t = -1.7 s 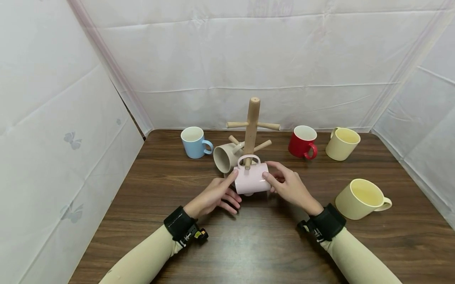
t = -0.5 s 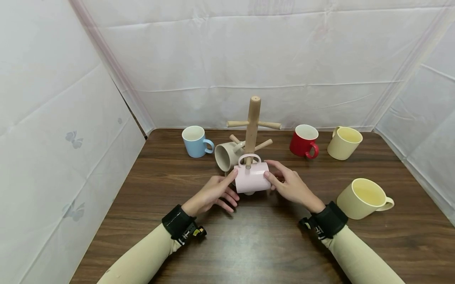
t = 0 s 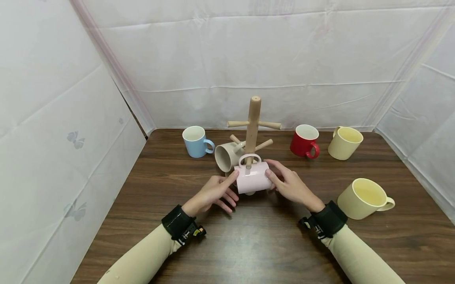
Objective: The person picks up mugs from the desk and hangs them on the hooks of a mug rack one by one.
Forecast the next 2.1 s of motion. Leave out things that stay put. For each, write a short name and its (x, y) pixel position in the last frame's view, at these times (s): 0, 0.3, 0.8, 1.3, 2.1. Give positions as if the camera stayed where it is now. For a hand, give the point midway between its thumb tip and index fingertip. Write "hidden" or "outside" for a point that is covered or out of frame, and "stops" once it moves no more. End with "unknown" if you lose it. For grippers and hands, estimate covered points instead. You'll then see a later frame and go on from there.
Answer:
left hand: (231, 182) (230, 182) (229, 183) (226, 175) (223, 132)
right hand: (260, 168) (259, 168) (259, 169) (261, 166) (263, 146)

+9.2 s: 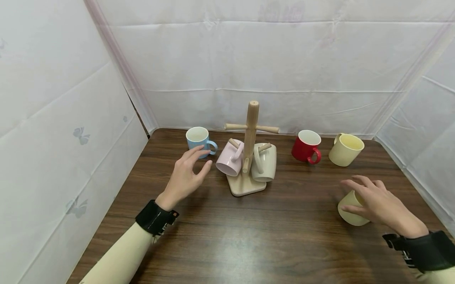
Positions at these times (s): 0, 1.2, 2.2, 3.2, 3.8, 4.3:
pale yellow mug: (355, 208) (349, 207) (305, 195) (261, 196) (250, 197) (250, 199)
left hand: (204, 158) (204, 164) (223, 181) (235, 185) (231, 188) (231, 191)
right hand: (337, 197) (338, 200) (301, 189) (253, 197) (240, 202) (241, 206)

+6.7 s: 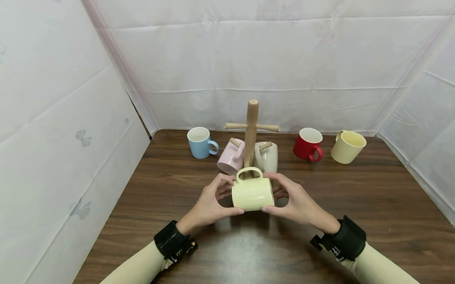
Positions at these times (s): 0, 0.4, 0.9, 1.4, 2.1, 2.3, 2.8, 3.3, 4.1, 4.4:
pale yellow mug: (252, 193) (251, 190) (250, 189) (250, 187) (249, 182) stops
left hand: (231, 199) (230, 196) (230, 194) (230, 190) (230, 183) (230, 182) stops
right hand: (259, 193) (257, 189) (257, 187) (255, 184) (253, 181) stops

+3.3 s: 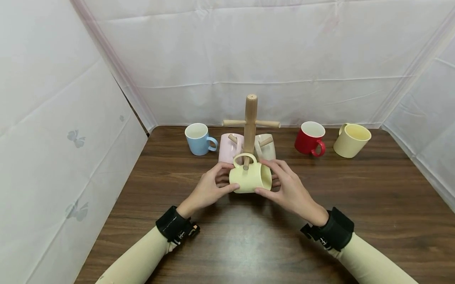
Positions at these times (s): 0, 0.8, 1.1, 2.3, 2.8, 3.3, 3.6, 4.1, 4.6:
left hand: (230, 178) (230, 177) (230, 177) (227, 176) (218, 173) (210, 171) (208, 172) (204, 171) (204, 167)
right hand: (253, 177) (253, 177) (254, 177) (270, 168) (302, 148) (317, 137) (329, 133) (335, 130) (334, 127)

